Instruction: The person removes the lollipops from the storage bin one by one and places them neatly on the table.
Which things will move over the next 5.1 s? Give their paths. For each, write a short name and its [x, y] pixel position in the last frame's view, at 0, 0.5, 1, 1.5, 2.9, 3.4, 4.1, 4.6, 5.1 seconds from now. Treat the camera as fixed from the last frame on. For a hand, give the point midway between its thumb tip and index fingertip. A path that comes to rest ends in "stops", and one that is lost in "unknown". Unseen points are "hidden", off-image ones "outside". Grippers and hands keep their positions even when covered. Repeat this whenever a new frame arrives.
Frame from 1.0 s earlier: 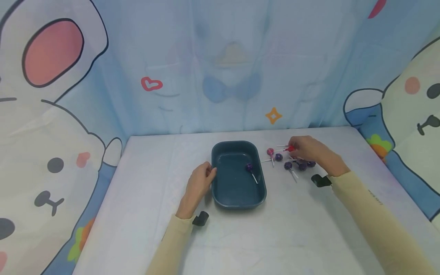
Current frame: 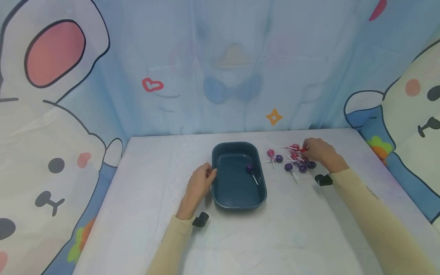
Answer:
right hand: [312, 153] [312, 153] [311, 152] [309, 146] [278, 143] [263, 148] [255, 166] stops

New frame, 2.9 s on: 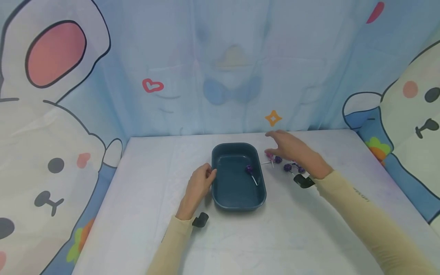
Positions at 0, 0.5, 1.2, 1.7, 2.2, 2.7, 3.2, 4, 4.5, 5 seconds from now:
purple lollipop: [250, 170] [250, 170] hidden hidden hidden hidden hidden [249, 140] [265, 136] [277, 141]
right hand: [277, 144] [263, 149] [255, 166] [256, 168] [257, 168] [253, 167] [250, 160] [261, 143] [277, 140] [288, 145]

